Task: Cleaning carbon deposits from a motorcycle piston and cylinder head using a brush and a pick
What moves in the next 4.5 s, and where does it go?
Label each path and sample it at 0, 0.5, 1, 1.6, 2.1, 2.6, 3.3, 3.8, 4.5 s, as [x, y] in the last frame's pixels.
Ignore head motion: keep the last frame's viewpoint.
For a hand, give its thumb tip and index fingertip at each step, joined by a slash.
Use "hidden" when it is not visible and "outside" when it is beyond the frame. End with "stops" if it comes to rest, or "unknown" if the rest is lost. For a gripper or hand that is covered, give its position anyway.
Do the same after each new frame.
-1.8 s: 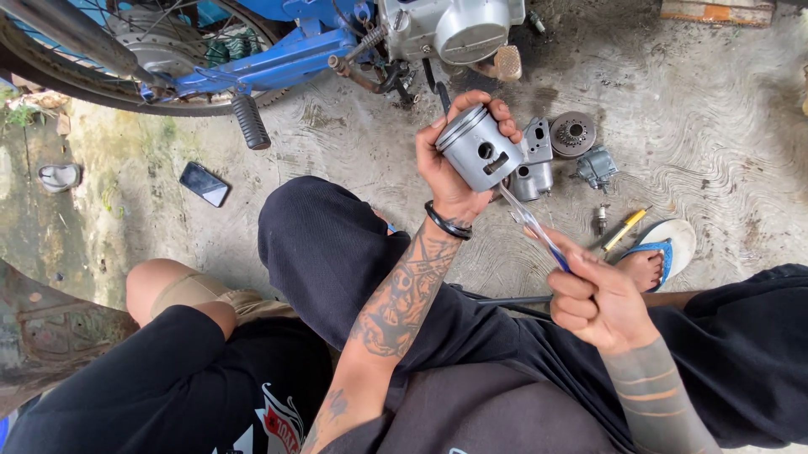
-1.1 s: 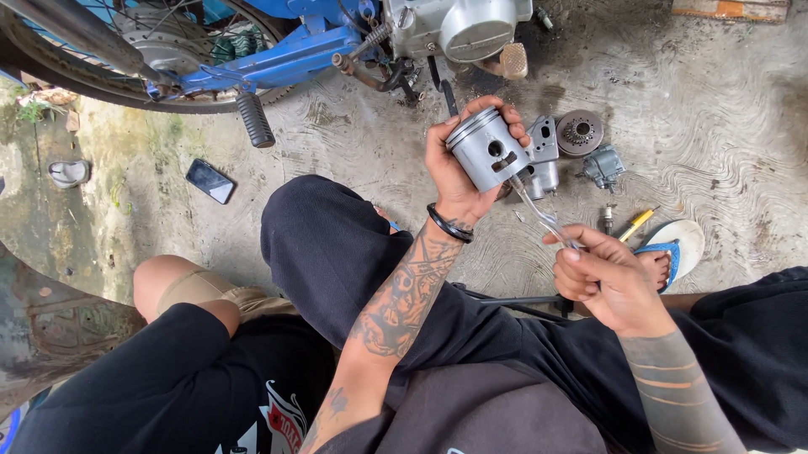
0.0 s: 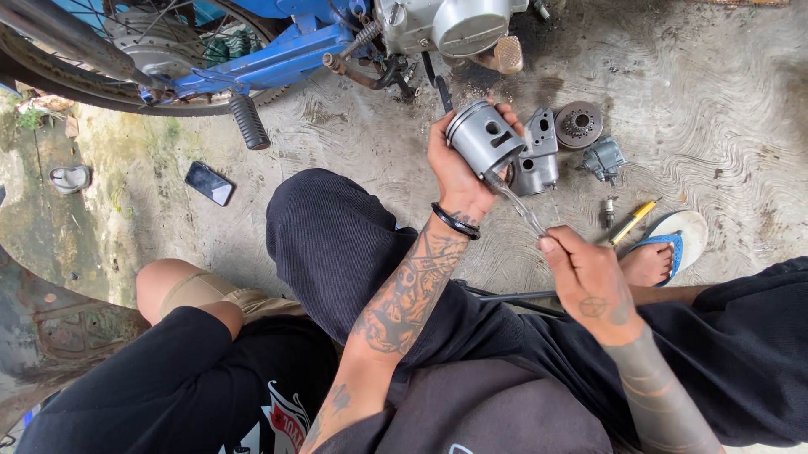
silver metal piston: [485, 139] [494, 141] [500, 138] [509, 138] [490, 128] [471, 125] [479, 136] [465, 123] [499, 134]
clear and blue toothbrush: [538, 230] [564, 212] [546, 193] [554, 193] [533, 181] [553, 200] [529, 192] [553, 187] [581, 179]
left hand: [458, 114]/[494, 99] [470, 118]/[500, 108] [481, 110]/[506, 106] [494, 93]/[510, 104] [471, 95]/[493, 93] [447, 103]/[479, 84] [455, 113]/[489, 93] [439, 107]/[472, 84] [476, 100]/[508, 99]
right hand: [554, 235]/[544, 244] [567, 220]/[572, 217] [547, 207]/[553, 208] [560, 206]/[563, 213] [539, 187]/[537, 195] [560, 214]/[554, 206] [533, 202]/[532, 192] [564, 209]/[558, 197] [588, 178]/[568, 180]

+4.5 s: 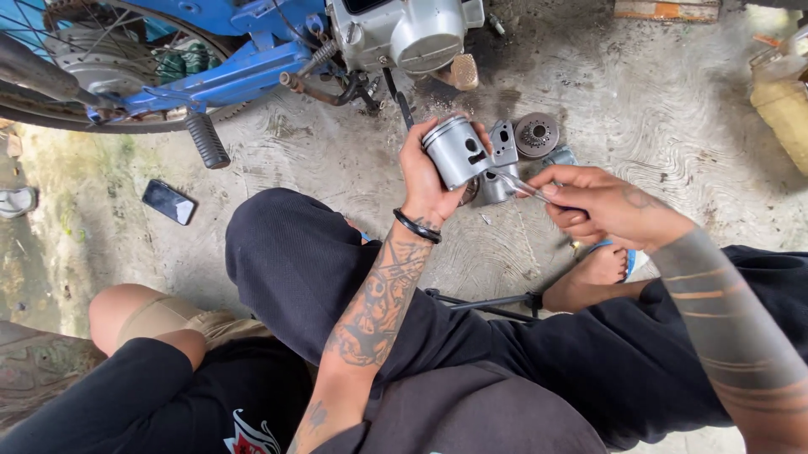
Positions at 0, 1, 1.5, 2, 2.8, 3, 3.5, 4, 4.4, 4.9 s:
silver metal piston: [457, 151] [427, 140] [439, 151] [444, 151] [450, 136] [471, 150] [449, 153] [458, 145] [469, 169] [480, 176]
clear and blue toothbrush: [535, 193] [486, 178] [494, 184] [492, 183] [518, 163] [532, 157] [522, 169] [538, 139] [550, 143] [550, 147]
left hand: [434, 119]/[464, 117] [407, 112]/[432, 111] [411, 128]/[432, 126] [426, 134]/[432, 134] [437, 107]/[444, 118] [460, 121]/[467, 126] [438, 126]/[448, 140] [433, 124]/[455, 143] [460, 137]/[473, 149] [469, 137]/[479, 158]
right hand: [541, 193]/[524, 194] [500, 181]/[484, 172] [501, 190]/[489, 185] [500, 190]/[488, 181] [532, 175]/[522, 154] [539, 167]/[531, 144] [531, 182]/[522, 161] [546, 150]/[538, 134] [545, 144]/[544, 135] [547, 142]/[543, 139]

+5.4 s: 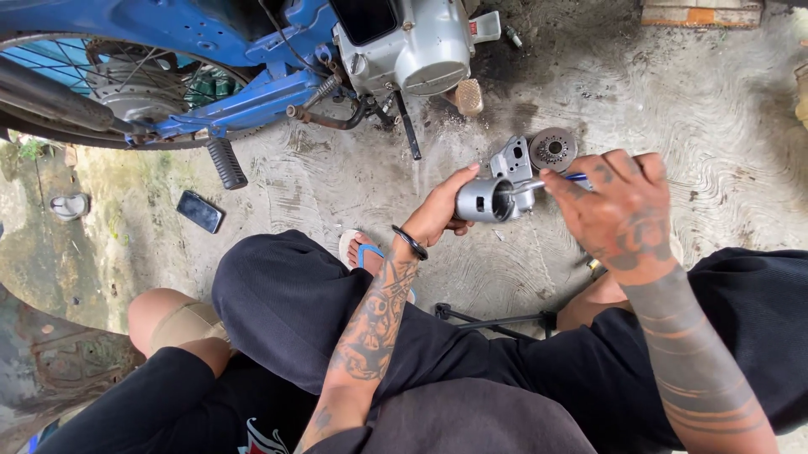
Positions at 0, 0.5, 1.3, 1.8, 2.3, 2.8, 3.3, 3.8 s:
silver metal piston: [485, 201] [468, 188] [445, 177] [427, 162] [428, 173] [445, 181] [449, 186] [454, 187]
clear and blue toothbrush: [552, 180] [555, 181] [547, 189] [572, 186] [524, 206] [541, 209] [531, 214] [518, 216]
left hand: [474, 165]/[482, 183] [457, 156]/[463, 175] [430, 156]/[439, 166] [408, 152]/[424, 138] [416, 168]/[426, 141] [428, 172]/[445, 151] [432, 176]/[451, 153] [442, 180]/[455, 158]
right hand: [551, 173]/[549, 173] [558, 184]/[553, 171] [550, 195]/[548, 182] [572, 183]/[575, 176] [536, 208]/[537, 209] [547, 219]/[550, 232] [535, 225]/[540, 220] [524, 222]/[524, 216]

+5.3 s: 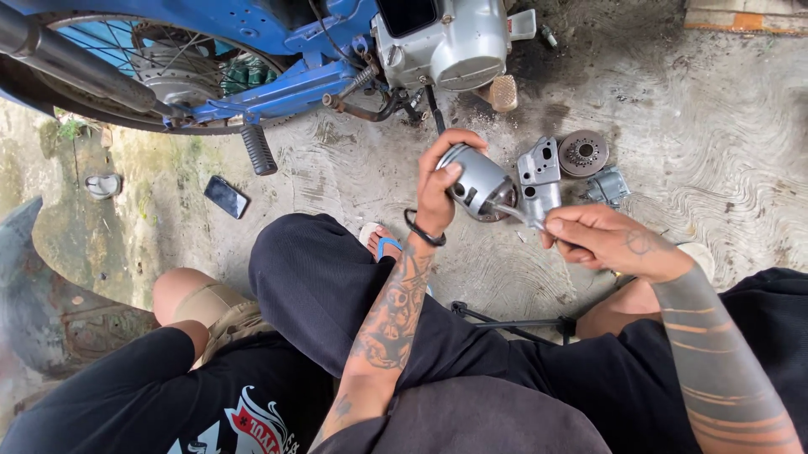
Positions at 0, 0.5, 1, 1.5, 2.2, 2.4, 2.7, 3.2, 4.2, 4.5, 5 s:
silver metal piston: [476, 182] [489, 170] [500, 181] [512, 193] [518, 187] [528, 182] [530, 189] [526, 182] [530, 194] [529, 194] [524, 184]
clear and blue toothbrush: [543, 226] [551, 203] [559, 189] [576, 196] [602, 177] [613, 172] [617, 175] [627, 172] [638, 174] [641, 178] [630, 178]
left hand: [463, 169]/[487, 145] [483, 154]/[496, 144] [497, 157]/[509, 153] [497, 162]/[505, 168] [508, 149]/[518, 173] [513, 146]/[520, 168] [522, 152]/[527, 177] [515, 149]/[520, 177] [528, 160]/[526, 185] [524, 158]/[522, 181] [519, 150]/[519, 183]
right hand: [548, 227]/[530, 246] [556, 207]/[551, 212] [567, 190]/[564, 195] [571, 200]/[579, 201] [582, 177]/[591, 168] [587, 164]/[601, 143] [596, 165]/[606, 149] [613, 162]/[617, 159] [617, 170]/[626, 173] [618, 170]/[639, 189] [601, 178]/[622, 179]

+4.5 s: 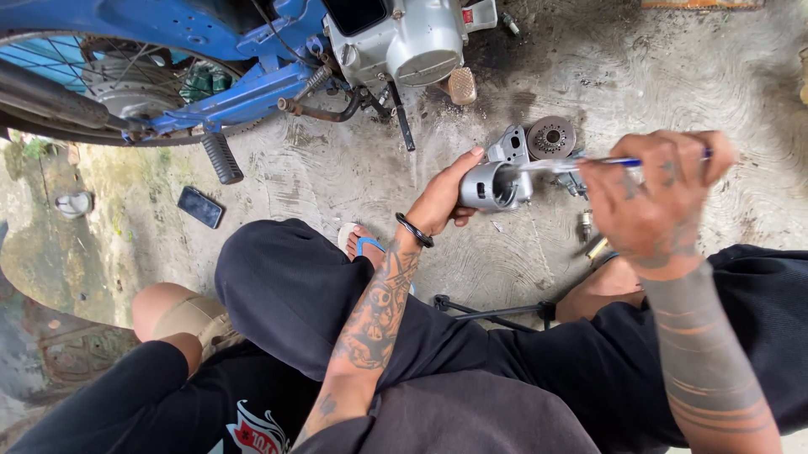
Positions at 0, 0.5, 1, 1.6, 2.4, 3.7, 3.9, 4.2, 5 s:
silver metal piston: [489, 187] [482, 177] [474, 175] [473, 179] [460, 178] [447, 171] [446, 175] [463, 177] [466, 188]
clear and blue toothbrush: [587, 164] [580, 164] [573, 170] [577, 178] [545, 184] [544, 185] [541, 189] [559, 175] [556, 212]
left hand: [480, 151]/[482, 174] [474, 143]/[477, 177] [463, 139]/[472, 169] [460, 143]/[469, 168] [449, 142]/[465, 163] [422, 145]/[445, 150] [418, 151]/[441, 151] [437, 153]/[455, 162] [457, 169]/[471, 162]
right hand: [565, 158]/[586, 176] [553, 166]/[572, 166] [549, 168]/[566, 169] [542, 179]/[560, 170] [530, 179]/[532, 179] [542, 185]/[540, 177] [541, 188]/[536, 178] [550, 170]/[546, 180] [550, 216]/[549, 203]

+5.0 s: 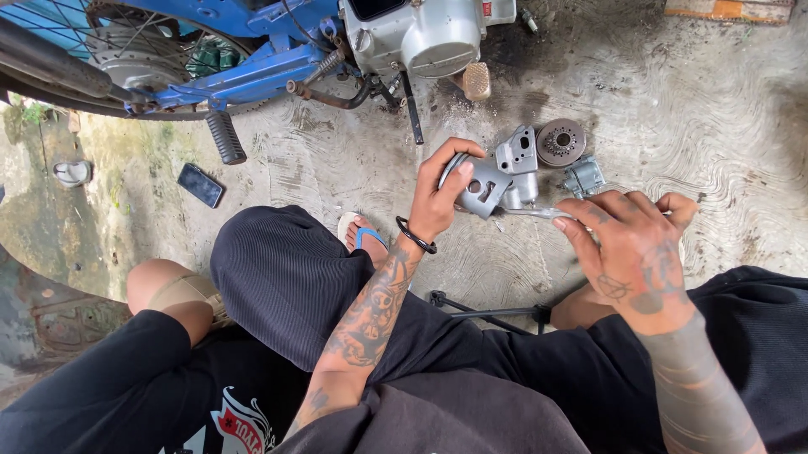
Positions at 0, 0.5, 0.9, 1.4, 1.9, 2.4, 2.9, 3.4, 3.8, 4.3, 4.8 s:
silver metal piston: [476, 184] [479, 182] [481, 184] [481, 180] [476, 173] [483, 179] [472, 167] [459, 170] [434, 161] [420, 154] [464, 168]
clear and blue toothbrush: [567, 216] [577, 196] [550, 198] [541, 207] [540, 206] [522, 220] [531, 207] [514, 216] [555, 229] [648, 194] [629, 196]
left hand: [469, 165]/[483, 158] [465, 160]/[486, 154] [475, 170]/[489, 153] [473, 168]/[480, 143] [455, 161]/[476, 134] [454, 166]/[475, 128] [447, 159]/[468, 128] [439, 157]/[457, 128] [403, 148]/[418, 115] [384, 133]/[422, 112] [431, 143]/[486, 137]
right hand: [561, 219]/[560, 206] [581, 206]/[577, 208] [551, 193]/[556, 209] [540, 207]/[542, 219] [537, 207]/[537, 221] [525, 222]/[519, 219] [532, 215]/[522, 209] [525, 219]/[516, 226] [557, 230]/[562, 246] [660, 208]/[636, 207] [637, 194]/[609, 189]

